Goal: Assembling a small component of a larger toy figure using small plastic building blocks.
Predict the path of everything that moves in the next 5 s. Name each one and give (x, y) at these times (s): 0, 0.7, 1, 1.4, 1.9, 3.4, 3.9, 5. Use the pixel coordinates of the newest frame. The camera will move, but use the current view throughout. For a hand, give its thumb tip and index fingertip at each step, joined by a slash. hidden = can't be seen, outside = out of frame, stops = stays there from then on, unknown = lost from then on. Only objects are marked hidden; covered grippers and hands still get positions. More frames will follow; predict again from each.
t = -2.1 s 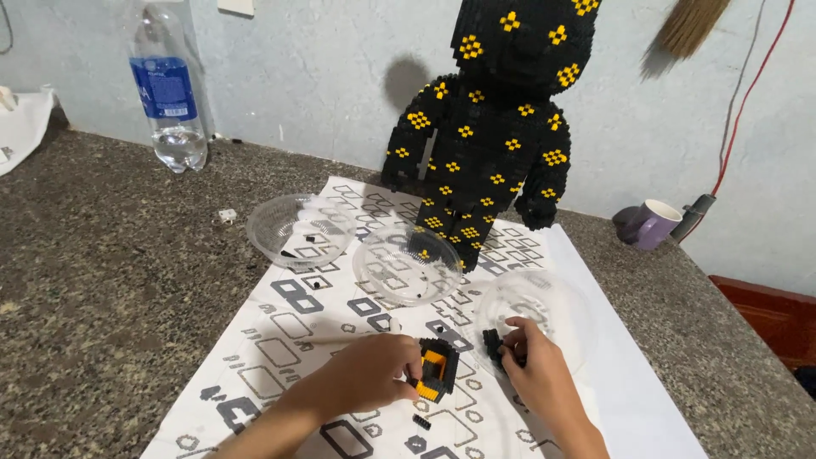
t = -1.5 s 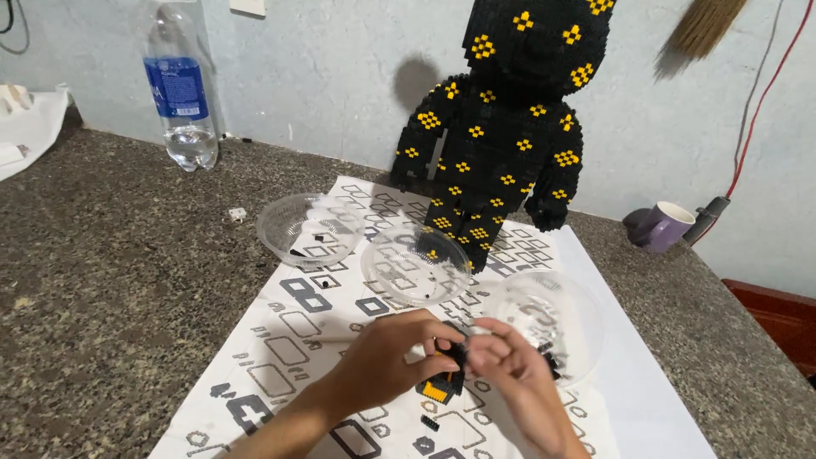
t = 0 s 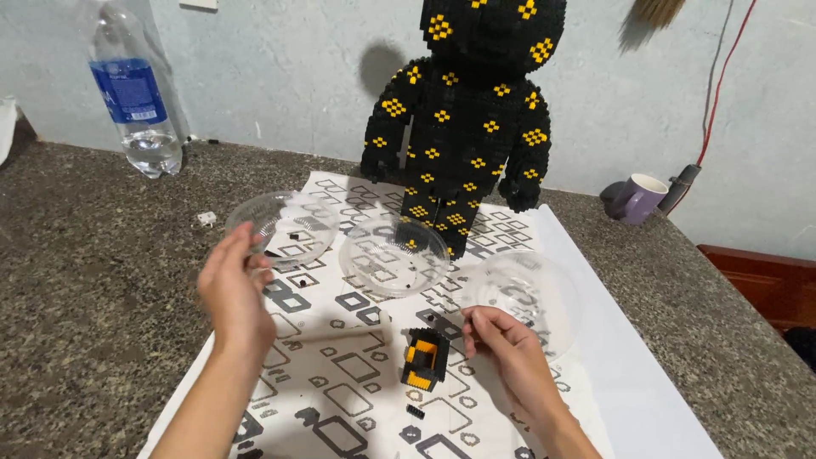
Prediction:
left hand: (246, 242)/(250, 224) (415, 369)/(415, 358) (422, 374)/(421, 367) (420, 374)/(423, 367) (424, 378)/(424, 370) (417, 374)/(415, 383) (416, 370)/(415, 382) (423, 377)/(420, 378)
right hand: (476, 319)/(459, 313) (467, 331)/(461, 329) (436, 362)/(435, 357) (438, 359)/(437, 354) (453, 351)/(446, 346) (440, 371)/(434, 360) (441, 370)/(433, 361) (439, 372)/(432, 354)

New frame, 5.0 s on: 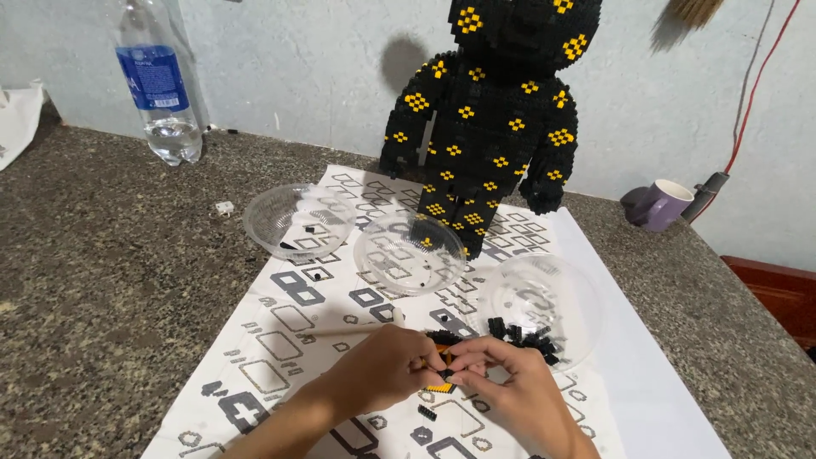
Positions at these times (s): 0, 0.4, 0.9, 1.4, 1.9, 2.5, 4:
black and yellow block assembly: (441, 363) (444, 360) (443, 364) (443, 362) (444, 365) (444, 372) (456, 373)
left hand: (438, 378)/(434, 379) (437, 375)/(449, 376) (440, 374)/(429, 387) (438, 370)/(432, 383) (447, 377)/(454, 360) (452, 360)/(460, 354) (434, 337)/(443, 339)
right hand: (454, 373)/(447, 354) (457, 371)/(452, 339) (450, 376)/(446, 335) (456, 373)/(448, 333) (457, 370)/(454, 329) (464, 363)/(465, 321) (427, 401)/(456, 313)

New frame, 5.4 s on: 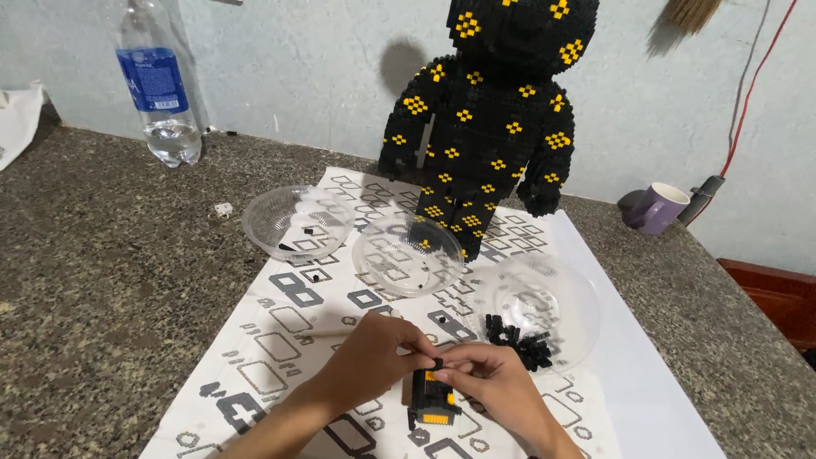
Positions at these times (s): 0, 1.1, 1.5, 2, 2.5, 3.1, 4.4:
small mallet with wooden handle and white head: (328, 334) (328, 334) (328, 334) (328, 334) (328, 334) hidden (392, 324)
left hand: (431, 362)/(437, 360) (435, 361)/(439, 364) (435, 359)/(436, 364) (436, 360)/(436, 363) (437, 358)/(436, 365) (436, 355)/(439, 361) (388, 332)/(379, 334)

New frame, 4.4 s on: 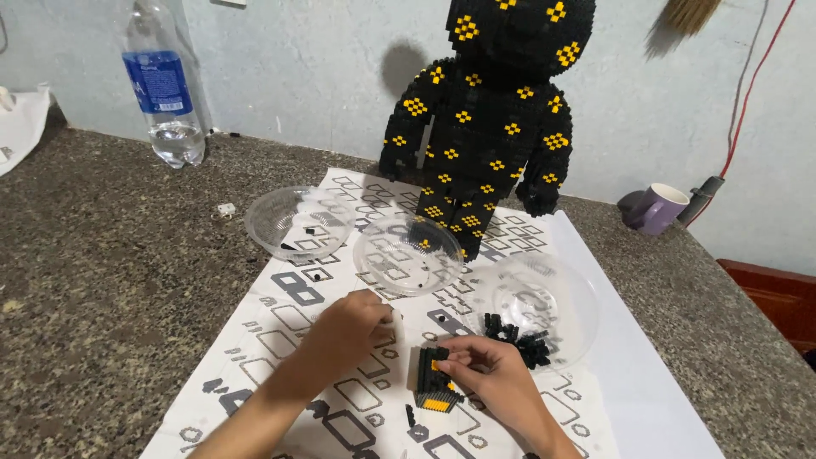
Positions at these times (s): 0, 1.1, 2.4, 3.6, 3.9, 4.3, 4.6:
small mallet with wooden handle and white head: (390, 321) (432, 334) (404, 326) hidden hidden hidden hidden
left hand: (388, 331)/(379, 332) (431, 338)/(418, 359) (401, 324)/(400, 332) (424, 349)/(430, 352) (424, 348)/(427, 358) stops

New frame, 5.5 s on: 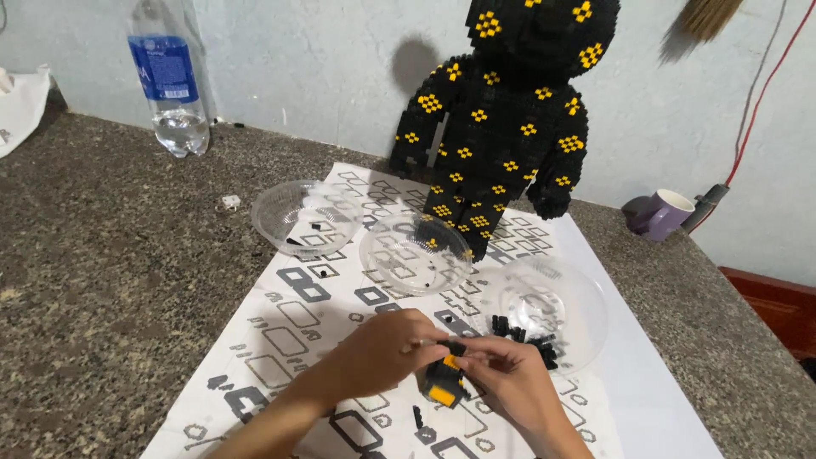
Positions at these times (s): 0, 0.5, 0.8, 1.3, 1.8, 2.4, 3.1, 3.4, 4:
black and yellow block assembly: (446, 379) (456, 350) (458, 355) (458, 359) (449, 348) (452, 369) (454, 376) stops
tiny black brick: hidden hidden hidden hidden hidden hidden (506, 315) (466, 337) (445, 321)
left hand: (442, 348)/(447, 342) (469, 387)/(466, 321) (473, 399)/(469, 318) (467, 399)/(471, 325) (461, 382)/(454, 321) (463, 406)/(461, 345) (469, 429)/(465, 344) (461, 351)/(471, 330) (442, 324)/(441, 326)
right hand: (457, 361)/(450, 343) (473, 341)/(473, 333) (474, 342)/(467, 328) (477, 347)/(470, 334) (573, 304)/(574, 297) (525, 338)/(513, 317) (507, 324)/(508, 306) (472, 341)/(468, 316) (465, 356)/(457, 334)

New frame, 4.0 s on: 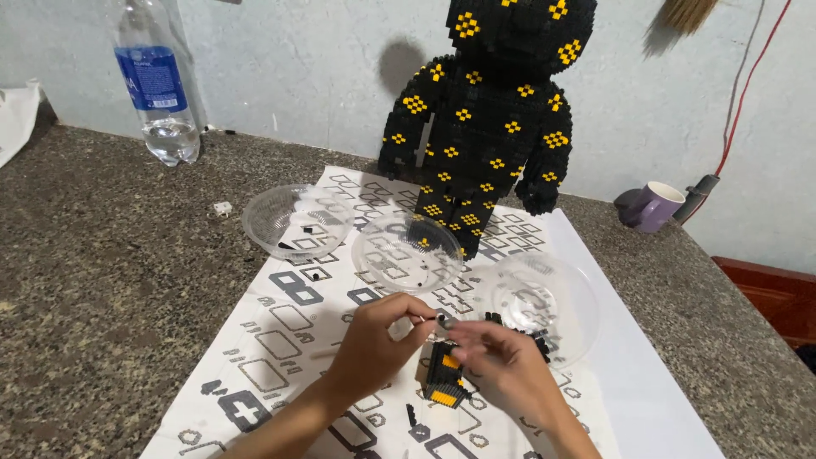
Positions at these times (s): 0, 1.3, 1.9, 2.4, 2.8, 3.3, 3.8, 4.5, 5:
black and yellow block assembly: (445, 376) (454, 376) (454, 377) (453, 374) (456, 379) (456, 374) (461, 371) (458, 373) (453, 375)
tiny black brick: (433, 320) (459, 352) hidden hidden hidden hidden hidden hidden hidden
left hand: (430, 323)/(429, 324) (446, 350)/(453, 344) (447, 355)/(450, 349) (448, 353)/(450, 346) (441, 347)/(444, 342) (428, 326)/(426, 326) (434, 331)/(435, 326) (435, 334)/(437, 331) (449, 349)/(453, 344)

